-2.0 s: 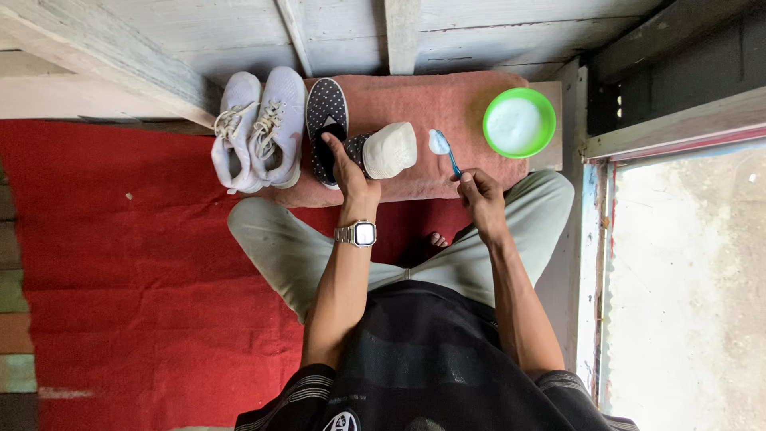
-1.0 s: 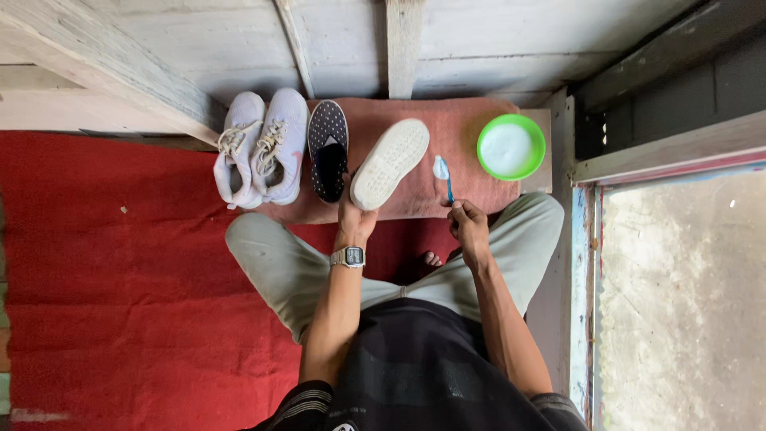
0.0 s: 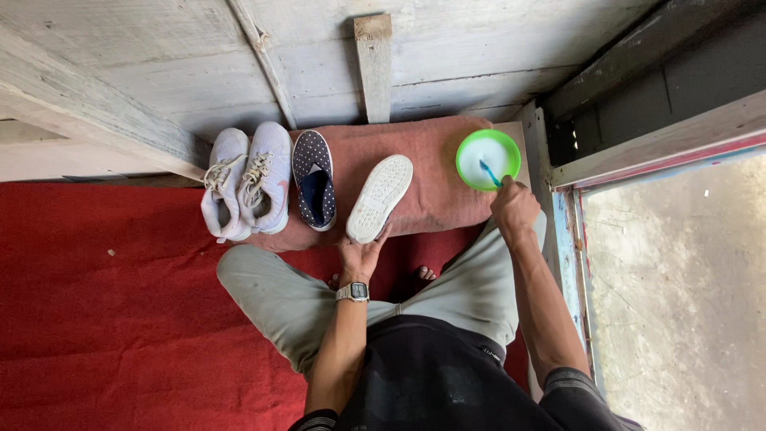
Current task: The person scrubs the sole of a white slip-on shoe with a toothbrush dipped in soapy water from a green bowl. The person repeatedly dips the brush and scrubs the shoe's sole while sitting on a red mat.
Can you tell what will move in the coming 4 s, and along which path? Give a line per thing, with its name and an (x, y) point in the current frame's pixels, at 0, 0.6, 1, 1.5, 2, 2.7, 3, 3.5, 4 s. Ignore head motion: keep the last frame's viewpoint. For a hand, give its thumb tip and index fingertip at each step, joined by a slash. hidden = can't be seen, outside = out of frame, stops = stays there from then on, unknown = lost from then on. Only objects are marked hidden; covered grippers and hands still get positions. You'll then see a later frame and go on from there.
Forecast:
blue toothbrush: (492, 176) (492, 169) (502, 174) (499, 176) (401, 196) (395, 194) (394, 194) (416, 180) (397, 190)
left hand: (347, 225)/(361, 212) (341, 221)/(350, 214) (345, 222)/(346, 215) (357, 229)/(357, 218) (358, 227)/(346, 209) stops
right hand: (507, 192)/(506, 190) (500, 188)/(495, 189) (505, 196)/(504, 195) (502, 198)/(499, 200) (417, 208)/(420, 205) (411, 207)/(411, 206) (412, 210)/(410, 207) (423, 200)/(423, 199) (413, 203)/(413, 202)

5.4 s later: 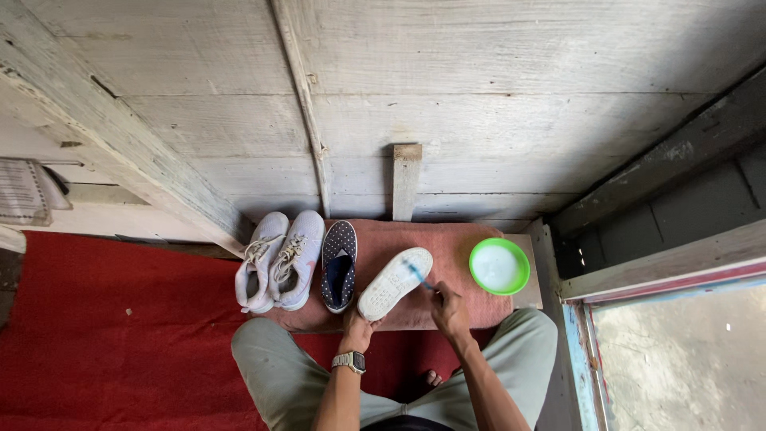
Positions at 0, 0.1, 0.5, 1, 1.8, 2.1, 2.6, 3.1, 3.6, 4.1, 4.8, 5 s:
blue toothbrush: (421, 278) (429, 271) (418, 279) (420, 277) (421, 278) (424, 278) (410, 284) (406, 287) (416, 282) (413, 285) (407, 279) (409, 279)

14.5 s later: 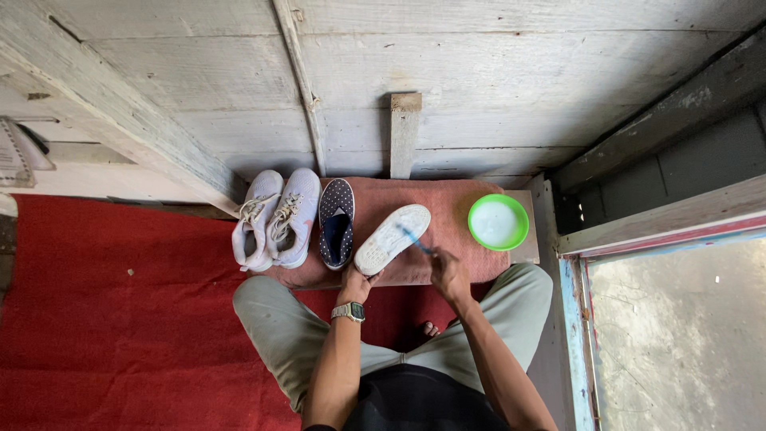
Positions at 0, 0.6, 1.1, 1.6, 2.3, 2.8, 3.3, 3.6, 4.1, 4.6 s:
blue toothbrush: (416, 242) (415, 244) (495, 239) (459, 229) (420, 231) (401, 245) (420, 228) (417, 235) (411, 238) (416, 245)
right hand: (427, 260)/(424, 253) (431, 262)/(428, 258) (507, 255)/(506, 255) (472, 252)/(472, 244) (430, 251)/(431, 247) (420, 263)/(416, 258) (432, 252)/(430, 248) (428, 258)/(424, 253) (421, 260)/(419, 256) (423, 262)/(424, 260)

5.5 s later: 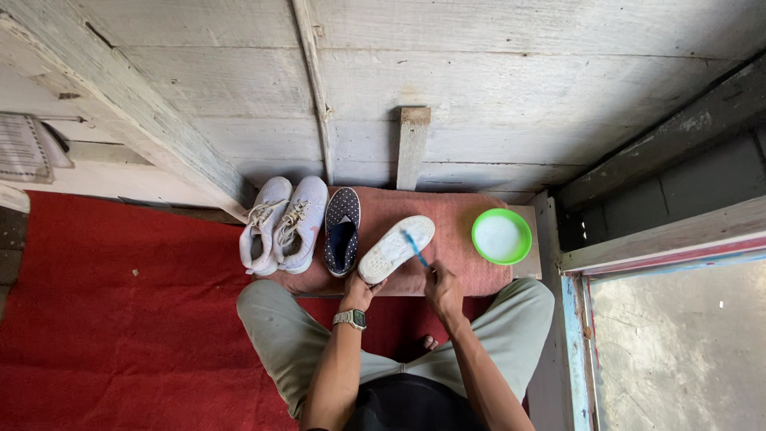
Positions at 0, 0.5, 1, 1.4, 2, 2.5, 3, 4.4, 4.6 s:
blue toothbrush: (418, 251) (403, 257) (420, 248) (409, 253) (421, 247) (407, 253) (428, 243) (428, 241) (404, 260)

